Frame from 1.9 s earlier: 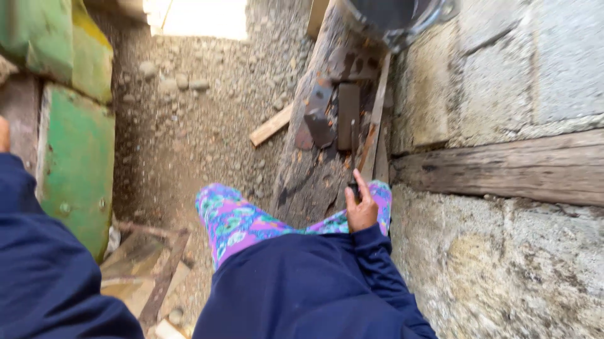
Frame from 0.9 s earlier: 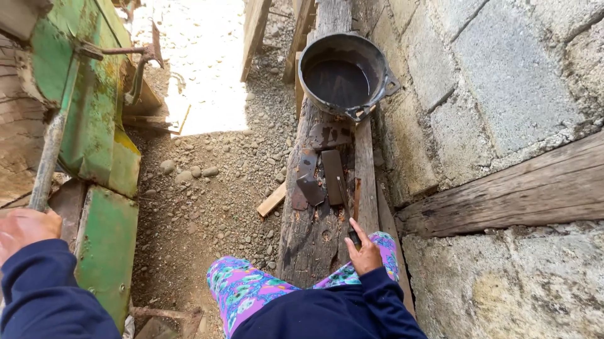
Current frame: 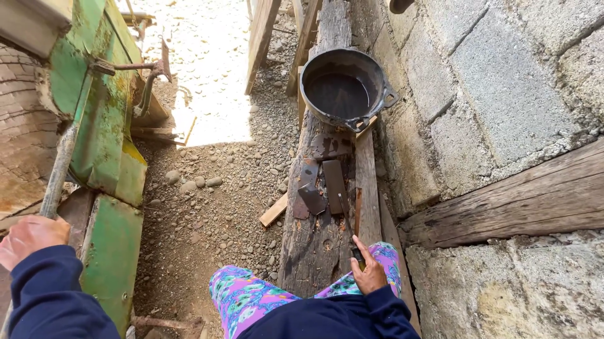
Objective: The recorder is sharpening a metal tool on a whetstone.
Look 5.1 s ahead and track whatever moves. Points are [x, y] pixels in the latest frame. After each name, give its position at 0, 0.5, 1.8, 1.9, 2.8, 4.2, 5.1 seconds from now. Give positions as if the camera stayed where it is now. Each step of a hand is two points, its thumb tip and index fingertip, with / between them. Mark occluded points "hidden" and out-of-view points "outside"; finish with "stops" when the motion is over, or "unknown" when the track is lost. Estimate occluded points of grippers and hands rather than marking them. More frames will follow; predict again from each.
right hand: [352, 259]/[357, 235] [351, 258]/[356, 236] [345, 258]/[348, 236] [347, 259]/[349, 237] [344, 258]/[348, 236] [344, 256]/[349, 235] [341, 253]/[346, 232]

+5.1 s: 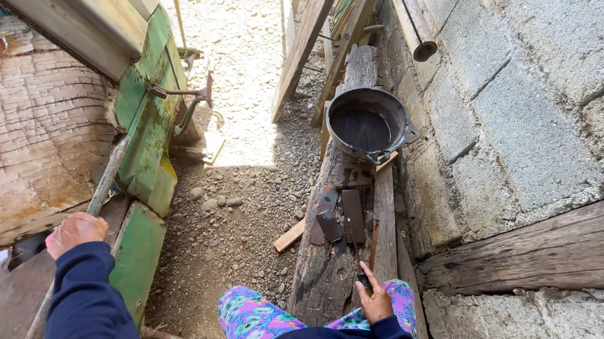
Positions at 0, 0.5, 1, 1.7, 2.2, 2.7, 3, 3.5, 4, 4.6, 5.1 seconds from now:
yellow-handled metal tool with a thin shaft: [361, 266] [361, 267] [362, 271] [363, 266] [367, 255] [364, 256] [364, 255] [365, 257] [367, 262] [377, 260] [378, 259]
left hand: [95, 218]/[86, 229] [90, 218]/[84, 231] [89, 218]/[84, 229] [96, 217]/[88, 226] [98, 203]/[83, 209] [97, 206]/[82, 214] stops
right hand: [356, 281]/[363, 260] [358, 284]/[364, 264] [358, 286]/[363, 266] [359, 275]/[365, 257] [363, 269]/[370, 249] [361, 270]/[367, 252] [361, 269]/[367, 251] [362, 271]/[368, 253] [373, 272]/[369, 255] [396, 271]/[372, 260] [392, 273]/[369, 263]

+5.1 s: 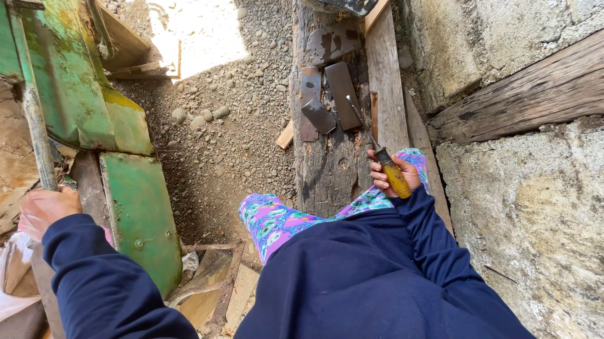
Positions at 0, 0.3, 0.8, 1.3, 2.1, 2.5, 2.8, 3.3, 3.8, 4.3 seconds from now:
right hand: [394, 155]/[369, 153] [396, 155]/[382, 146] [375, 166]/[383, 142] [378, 163]/[383, 143] [374, 165]/[377, 146] [370, 163]/[376, 144] stops

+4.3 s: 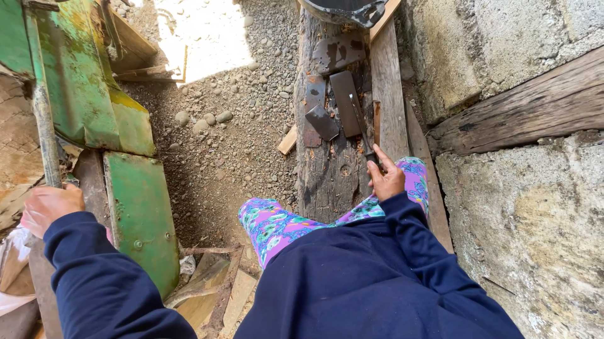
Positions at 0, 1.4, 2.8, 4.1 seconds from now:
yellow-handled metal tool with a thin shaft: [369, 147] [368, 145] [369, 147] [391, 8]
left hand: [67, 187]/[56, 201] [68, 190]/[57, 203] [69, 190]/[59, 202] [76, 196]/[66, 206]
right hand: [369, 165]/[375, 146] [368, 163]/[374, 144] [372, 168]/[379, 147] [399, 21]/outside

